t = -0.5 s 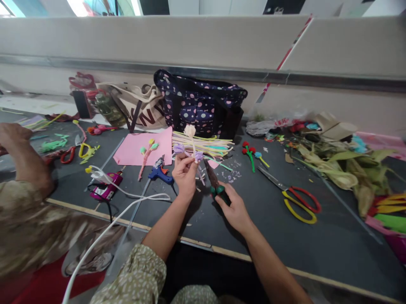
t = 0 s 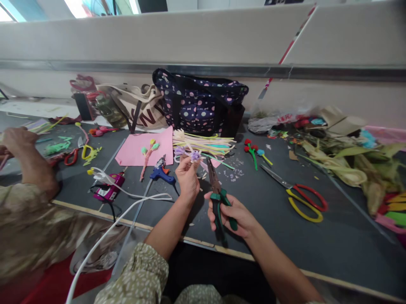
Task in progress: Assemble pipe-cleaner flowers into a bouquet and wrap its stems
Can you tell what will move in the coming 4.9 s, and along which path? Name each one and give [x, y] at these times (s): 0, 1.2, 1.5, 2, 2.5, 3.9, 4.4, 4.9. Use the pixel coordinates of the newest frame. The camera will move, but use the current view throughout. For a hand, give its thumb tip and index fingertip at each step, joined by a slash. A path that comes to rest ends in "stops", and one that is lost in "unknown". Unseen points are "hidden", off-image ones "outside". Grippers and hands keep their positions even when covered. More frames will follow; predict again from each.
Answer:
right hand: [221, 207]/[206, 195] [219, 208]/[203, 196] [217, 206]/[203, 195] [214, 203]/[205, 192] [214, 205]/[204, 193] [215, 203]/[206, 190] [214, 198]/[209, 189] [216, 202]/[208, 190]

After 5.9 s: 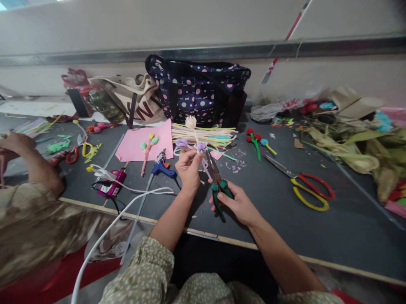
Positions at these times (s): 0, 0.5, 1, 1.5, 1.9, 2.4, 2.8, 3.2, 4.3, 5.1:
right hand: [217, 193]/[210, 181] [217, 195]/[209, 184] [223, 196]/[209, 185] [224, 198]/[211, 186] [226, 200]/[210, 189] [226, 200]/[210, 190] [225, 199]/[210, 189] [222, 196]/[210, 184] [220, 194]/[212, 182] [224, 192]/[215, 180]

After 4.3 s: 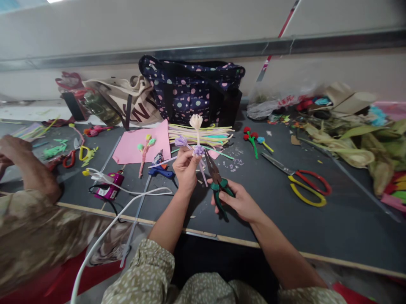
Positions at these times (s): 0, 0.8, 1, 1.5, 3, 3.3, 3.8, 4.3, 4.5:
green-handled pliers: [218, 182] [220, 182] [222, 180] [223, 175] [217, 185] [217, 185] [218, 184] [219, 187] [220, 188]
right hand: [217, 193]/[209, 182] [220, 192]/[212, 180] [221, 190]/[214, 178] [230, 184]/[222, 169] [217, 196]/[209, 186] [217, 196]/[209, 186] [218, 196]/[209, 185] [222, 200]/[208, 189] [223, 200]/[209, 191]

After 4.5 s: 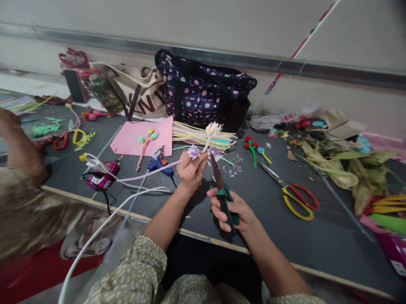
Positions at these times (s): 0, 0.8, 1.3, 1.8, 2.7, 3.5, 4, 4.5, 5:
green-handled pliers: [222, 191] [217, 192] [214, 191] [215, 190] [218, 192] [237, 189] [245, 200] [247, 198] [263, 210]
purple and cream pipe-cleaner bouquet: [204, 151] [202, 148] [201, 147] [204, 149] [204, 149] [208, 148] [208, 149] [216, 154] [222, 158]
left hand: [205, 160]/[207, 154] [204, 155]/[204, 152] [204, 153]/[203, 151] [206, 155]/[205, 153] [206, 156]/[205, 153] [210, 156]/[208, 153] [211, 158]/[211, 152] [213, 162]/[218, 159] [218, 167]/[219, 156]
right hand: [224, 203]/[211, 192] [216, 203]/[205, 191] [213, 202]/[204, 189] [213, 198]/[206, 187] [218, 201]/[205, 189] [237, 199]/[233, 191] [247, 207]/[243, 198] [252, 197]/[248, 187] [220, 168]/[221, 160]

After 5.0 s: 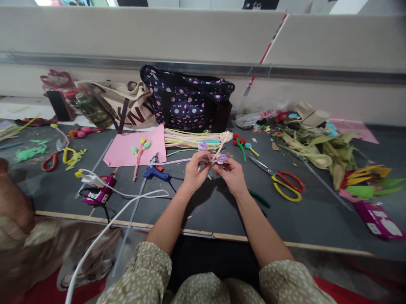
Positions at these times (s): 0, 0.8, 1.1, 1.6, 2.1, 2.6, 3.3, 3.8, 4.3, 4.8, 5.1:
purple and cream pipe-cleaner bouquet: [213, 156] [223, 157] [225, 160] [214, 164] [201, 154] [194, 148] [221, 161] [221, 160] [223, 161] [225, 162] [229, 163]
left hand: [211, 165]/[210, 155] [215, 168]/[215, 157] [217, 167]/[213, 162] [209, 163]/[208, 161] [205, 160]/[203, 162] [198, 157]/[200, 159] [223, 167]/[222, 168] [221, 165]/[220, 167] [222, 166]/[219, 168] [224, 168]/[219, 167] [225, 170]/[221, 170]
right hand: [213, 166]/[213, 159] [219, 164]/[219, 161] [221, 165]/[222, 166] [220, 169]/[218, 163] [222, 164]/[219, 160] [218, 167]/[218, 156] [222, 162]/[222, 164] [222, 163]/[224, 164] [222, 163]/[224, 163] [222, 163]/[224, 163] [229, 160]/[231, 163]

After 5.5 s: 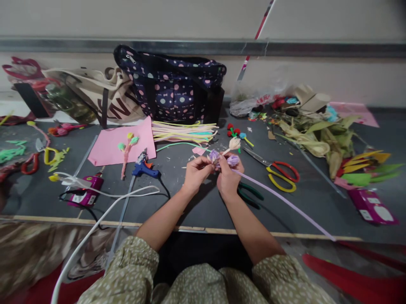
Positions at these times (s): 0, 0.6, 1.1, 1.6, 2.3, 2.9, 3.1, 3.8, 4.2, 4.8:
purple and cream pipe-cleaner bouquet: [219, 158] [211, 153] [209, 154] [208, 155] [217, 161] [218, 161] [216, 160] [214, 158] [209, 155] [208, 154]
left hand: [216, 166]/[212, 166] [209, 159]/[207, 158] [211, 161]/[207, 157] [210, 159]/[207, 160] [214, 166]/[213, 167] [214, 166]/[213, 167] [212, 165]/[212, 167] [212, 164]/[211, 163] [211, 161]/[207, 165] [209, 159]/[207, 162]
right hand: [220, 155]/[222, 157] [213, 157]/[215, 156] [213, 157]/[215, 155] [222, 156]/[221, 156] [237, 150]/[238, 152] [218, 161]/[222, 160] [215, 162]/[217, 162] [213, 160]/[212, 164] [212, 160]/[210, 162] [216, 159]/[215, 159]

